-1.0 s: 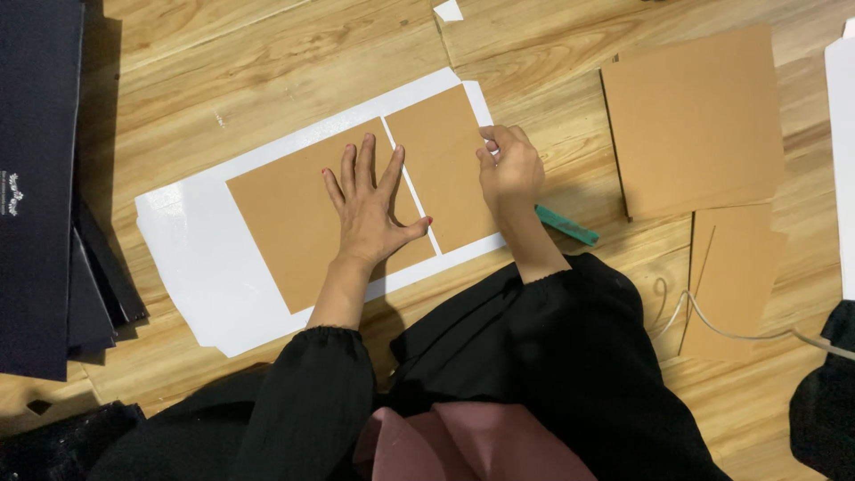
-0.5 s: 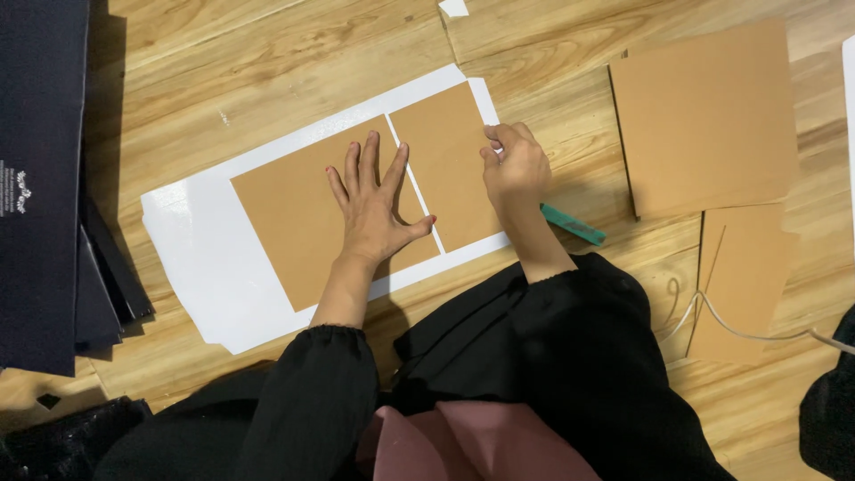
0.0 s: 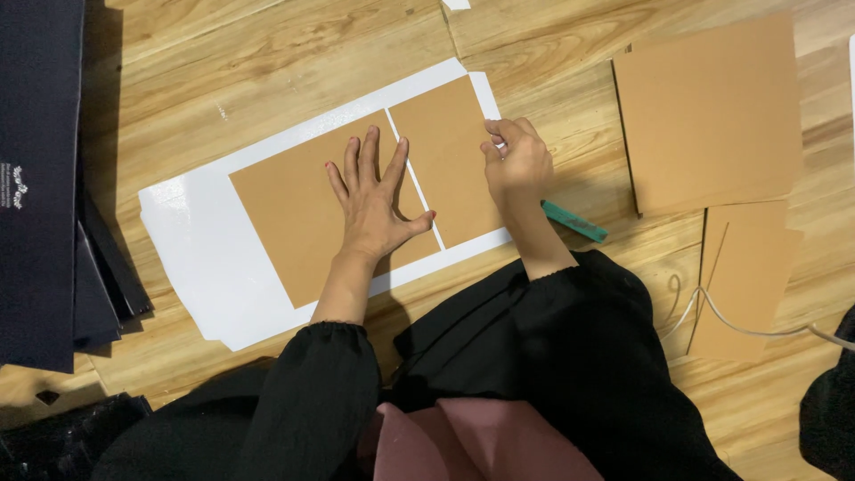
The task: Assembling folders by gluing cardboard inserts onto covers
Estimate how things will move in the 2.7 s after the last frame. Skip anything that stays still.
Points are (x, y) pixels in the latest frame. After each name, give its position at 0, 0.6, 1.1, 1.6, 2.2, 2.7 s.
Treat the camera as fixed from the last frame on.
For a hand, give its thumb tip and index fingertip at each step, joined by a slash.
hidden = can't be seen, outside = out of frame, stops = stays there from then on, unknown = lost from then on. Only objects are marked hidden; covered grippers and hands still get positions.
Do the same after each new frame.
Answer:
narrow brown cardboard inserts: (745, 282) (745, 282) (745, 282) (745, 282) (741, 290) (743, 311)
left hand: (434, 219)/(406, 142) (433, 218)/(407, 142) (434, 220)/(407, 142) (447, 207)/(419, 131) (260, 330)/(222, 287) (242, 302)/(195, 278)
right hand: (485, 147)/(486, 128) (485, 148)/(486, 131) (485, 149)/(485, 132) (699, 167)/(711, 164) (699, 311)/(760, 308) (707, 335)/(759, 321)

